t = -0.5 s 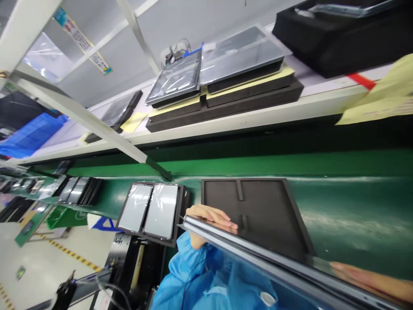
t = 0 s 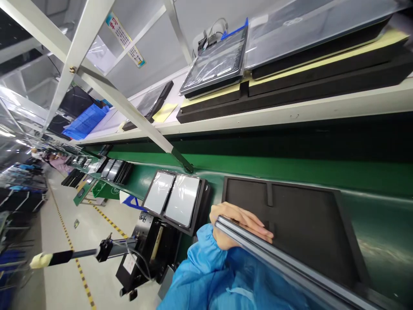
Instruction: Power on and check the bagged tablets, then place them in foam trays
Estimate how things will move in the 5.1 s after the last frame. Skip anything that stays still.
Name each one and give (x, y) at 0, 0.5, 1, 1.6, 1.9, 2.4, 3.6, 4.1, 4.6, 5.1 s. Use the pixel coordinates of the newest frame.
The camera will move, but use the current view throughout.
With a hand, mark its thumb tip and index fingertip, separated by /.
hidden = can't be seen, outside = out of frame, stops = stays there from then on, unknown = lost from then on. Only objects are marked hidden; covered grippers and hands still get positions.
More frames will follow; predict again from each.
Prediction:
bagged tablet with two white labels: (297, 270) (328, 247) outside outside outside (362, 275) (348, 255) (344, 245) (344, 244) (339, 240)
bagged tablet: (294, 279) (337, 284) outside outside outside hidden hidden hidden hidden hidden
left hand: (251, 239)/(245, 232) (302, 263)/(316, 260) (285, 238)/(294, 231) (308, 262)/(291, 230) (324, 281)/(304, 238) (309, 214)/(310, 204) (283, 227)/(271, 201) (292, 227)/(271, 199) stops

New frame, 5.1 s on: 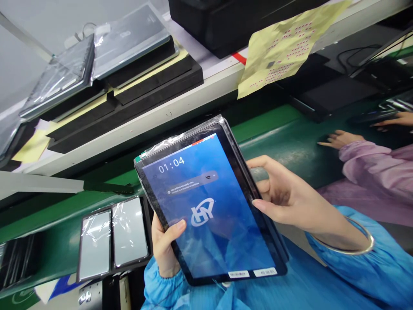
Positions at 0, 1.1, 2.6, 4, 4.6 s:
left hand: (185, 217)/(173, 200) (186, 216)/(176, 203) (185, 217)/(175, 202) (193, 220)/(179, 209) (189, 220)/(178, 210)
right hand: (244, 199)/(239, 172) (235, 210)/(235, 167) (233, 212)/(237, 167) (229, 182)/(252, 197) (224, 200)/(229, 182)

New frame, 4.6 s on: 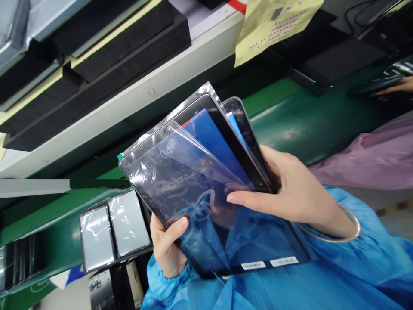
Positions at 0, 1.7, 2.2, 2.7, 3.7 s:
bagged tablet with two white labels: (208, 191) (201, 201) (200, 198) (205, 193) (186, 184)
bagged tablet: (241, 132) (241, 152) (237, 150) (235, 146) (223, 168)
right hand: (222, 192)/(228, 169) (265, 195)/(239, 168) (258, 199)/(235, 167) (249, 184)/(230, 162) (228, 161)/(228, 155)

